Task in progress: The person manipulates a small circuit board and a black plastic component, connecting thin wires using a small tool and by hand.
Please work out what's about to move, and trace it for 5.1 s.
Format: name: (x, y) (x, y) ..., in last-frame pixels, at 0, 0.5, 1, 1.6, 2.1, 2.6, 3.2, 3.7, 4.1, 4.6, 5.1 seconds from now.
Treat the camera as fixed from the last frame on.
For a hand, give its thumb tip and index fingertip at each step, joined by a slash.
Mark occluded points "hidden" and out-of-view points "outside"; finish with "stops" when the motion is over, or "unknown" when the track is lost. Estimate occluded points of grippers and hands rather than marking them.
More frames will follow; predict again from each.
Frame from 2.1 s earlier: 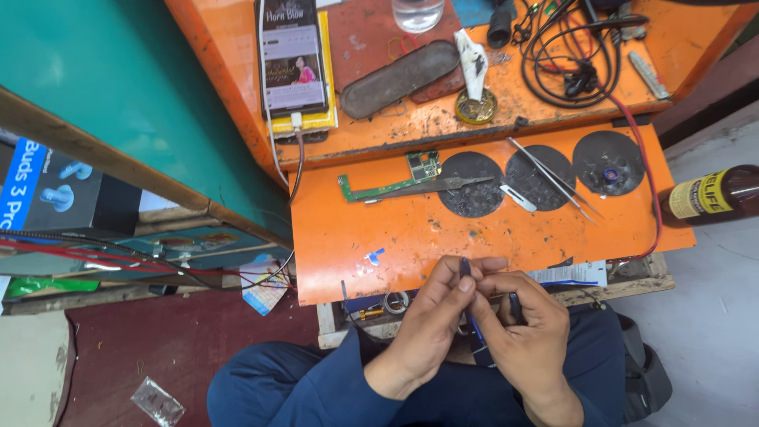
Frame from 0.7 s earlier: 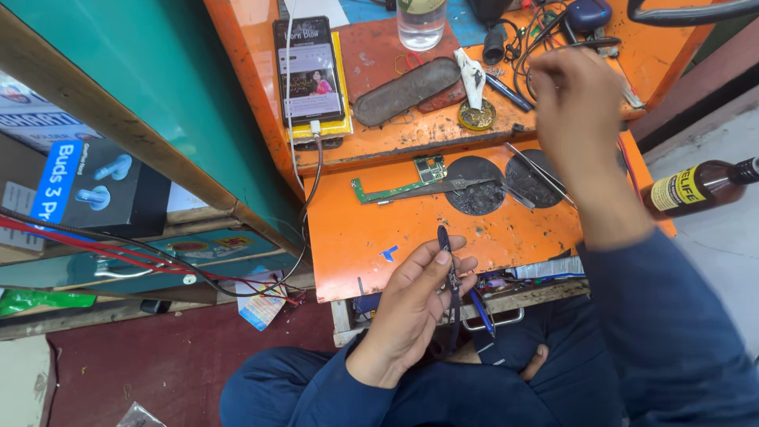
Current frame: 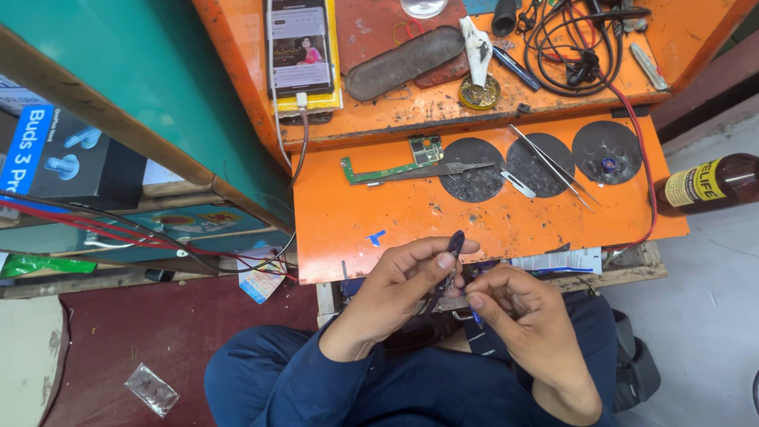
dark neckband earphone with small wired circuit board: (447, 275) (459, 285) (440, 290) (438, 286) (452, 295) (457, 290) (459, 296) (472, 293) (455, 287) (458, 277) (448, 275)
left hand: (447, 260)/(469, 245) (462, 283)/(471, 265) (430, 260)/(443, 257) (438, 269)/(440, 256) (455, 283)/(459, 265) (454, 273)/(451, 251) (440, 262)/(445, 249) (471, 308)/(477, 306) (463, 293)/(471, 289) (466, 288)/(471, 286) (456, 285)/(460, 282)
right hand: (472, 302)/(472, 290) (465, 298)/(475, 281) (481, 289)/(484, 285) (460, 301)/(467, 271) (458, 302)/(460, 294) (460, 315)/(468, 300) (508, 292)/(493, 282) (501, 296)/(496, 277) (474, 303)/(484, 282) (476, 301)/(485, 298) (496, 306)/(501, 312)

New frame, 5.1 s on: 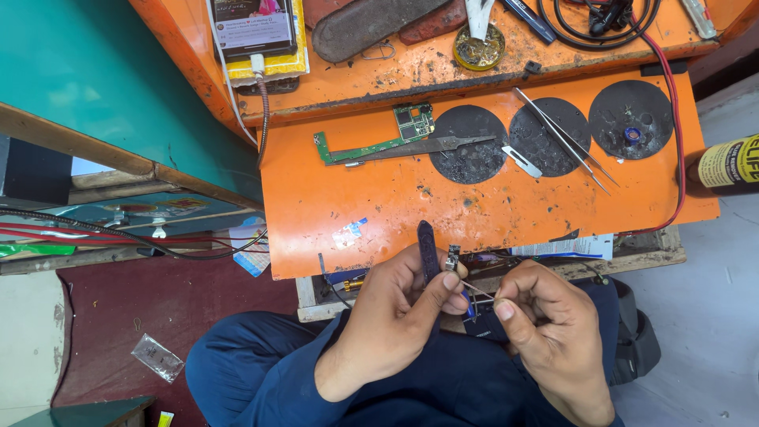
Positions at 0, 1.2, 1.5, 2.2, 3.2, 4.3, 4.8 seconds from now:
dark neckband earphone with small wired circuit board: (446, 266) (459, 290) (439, 327) (443, 328) (460, 331) (456, 346) (469, 351)
left hand: (453, 279)/(459, 274) (466, 312)/(470, 302) (489, 346)/(484, 320) (489, 342)/(482, 338) (440, 288)/(470, 289) (446, 316)/(447, 312) (452, 321)/(452, 317)
right hand: (499, 302)/(503, 307) (514, 335)/(513, 324) (515, 343)/(515, 333) (519, 336)/(512, 333) (549, 334)/(528, 336) (548, 369)/(540, 364) (607, 402)/(599, 426)

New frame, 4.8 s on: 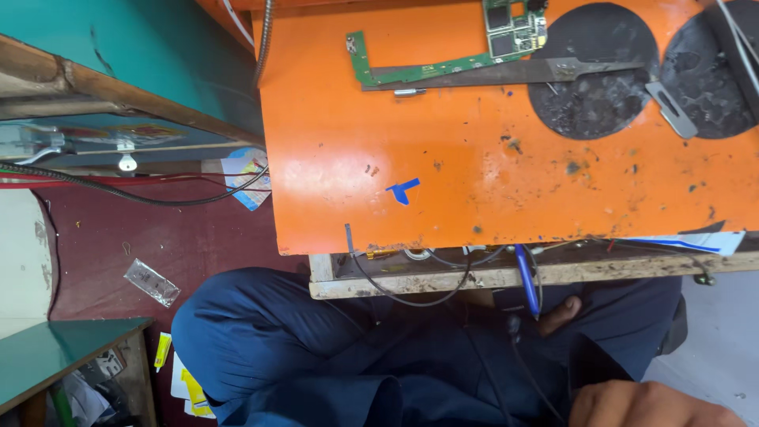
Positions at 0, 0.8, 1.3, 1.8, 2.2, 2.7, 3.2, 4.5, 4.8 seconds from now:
dark neckband earphone with small wired circuit board: (555, 379) (583, 393) (549, 393) (529, 355) (503, 313) (510, 310) (506, 292) (530, 301) (530, 297)
left hand: (576, 376)/(572, 363) (569, 383)/(583, 372) (561, 370)/(560, 353) (543, 322)/(545, 316) (517, 276)/(517, 272) (535, 270)/(534, 263) (587, 320)/(566, 272) (568, 343)/(566, 286) (567, 340)/(565, 272)
right hand: outside (696, 375)/(654, 366) (641, 399)/(623, 361) (563, 381)/(556, 354) (569, 361)/(575, 337) (574, 338)/(574, 317) (603, 315)/(599, 297) (625, 323)/(632, 296) (598, 326)/(604, 300)

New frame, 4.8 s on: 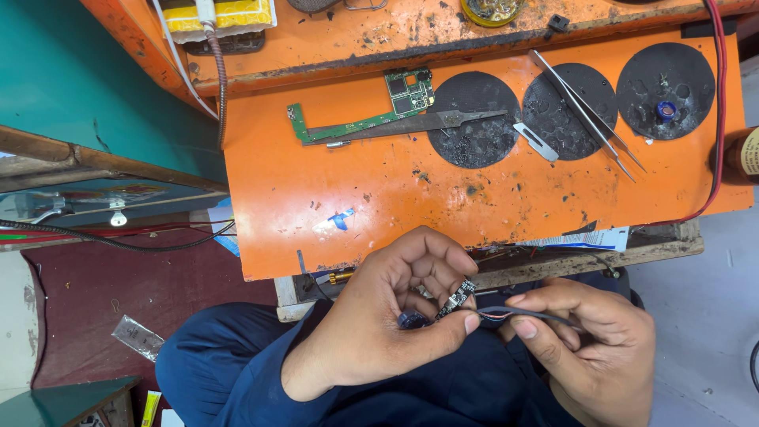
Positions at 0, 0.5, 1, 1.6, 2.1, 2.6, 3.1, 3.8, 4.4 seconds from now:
dark neckband earphone with small wired circuit board: (454, 301) (456, 295) (457, 292) (450, 293) (436, 278) (449, 295) (455, 283) (450, 274) (464, 269)
left hand: (471, 328)/(469, 275) (468, 320)/(467, 267) (465, 321)/(467, 259) (455, 333)/(449, 283) (439, 341)/(412, 304) (453, 331)/(424, 301) (471, 303)/(441, 272) (467, 287)/(433, 280) (458, 284)/(427, 267)
right hand: (518, 324)/(519, 301) (522, 317)/(519, 307) (527, 309)/(520, 298) (474, 299)/(476, 281) (458, 284)/(462, 266) (467, 295)/(477, 283) (471, 299)/(483, 284) (463, 277)/(490, 265) (480, 291)/(500, 274)

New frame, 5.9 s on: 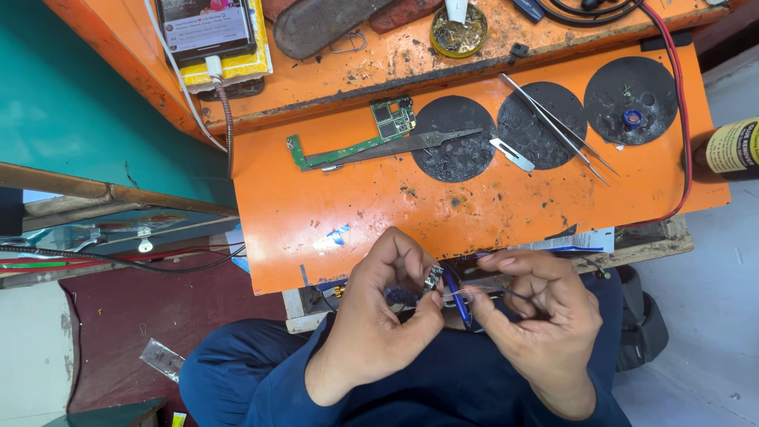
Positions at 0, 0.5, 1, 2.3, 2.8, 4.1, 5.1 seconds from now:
dark neckband earphone with small wired circuit board: (429, 282) (418, 289) hidden (418, 309) (417, 320) (454, 288) (448, 293)
left hand: (436, 301)/(413, 279) (427, 307)/(408, 281) (459, 410)/(468, 392) (427, 322)/(392, 296) (424, 335)/(392, 299) (454, 305)/(439, 267) (443, 315)/(428, 261)
right hand: (473, 292)/(509, 259) (498, 298)/(488, 304) (500, 322)/(490, 320) (514, 354)/(504, 340) (498, 358)/(497, 342) (463, 320)/(476, 300) (478, 319)/(491, 308)

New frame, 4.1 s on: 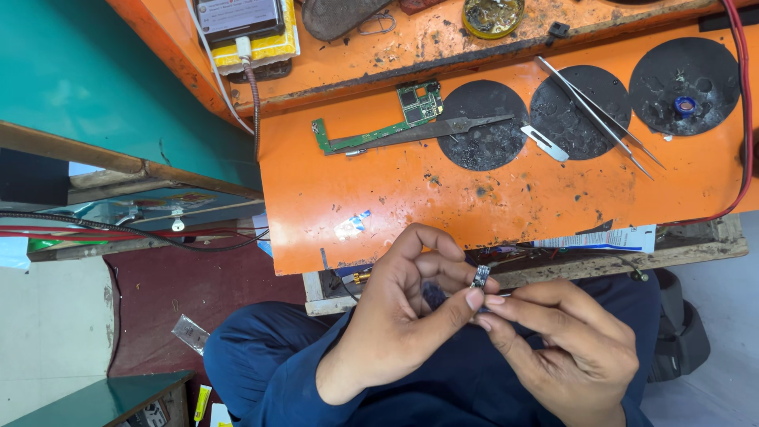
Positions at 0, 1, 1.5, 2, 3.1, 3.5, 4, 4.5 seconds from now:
dark neckband earphone with small wired circuit board: (477, 281) (469, 285) (474, 311) (463, 318) (454, 299) (447, 296) (448, 307) (473, 292)
left hand: (476, 298)/(462, 258) (463, 308)/(451, 251) (483, 326)/(492, 302) (489, 326)/(482, 323) (473, 306)/(459, 302) (453, 261)/(480, 254) (430, 264)/(488, 238) (455, 288)/(465, 262)
right hand: (484, 314)/(499, 295) (500, 314)/(514, 304) (513, 315)/(529, 305) (500, 323)/(513, 307) (509, 313)/(522, 302) (476, 345)/(502, 295) (465, 318)/(473, 280) (482, 311)/(490, 287)

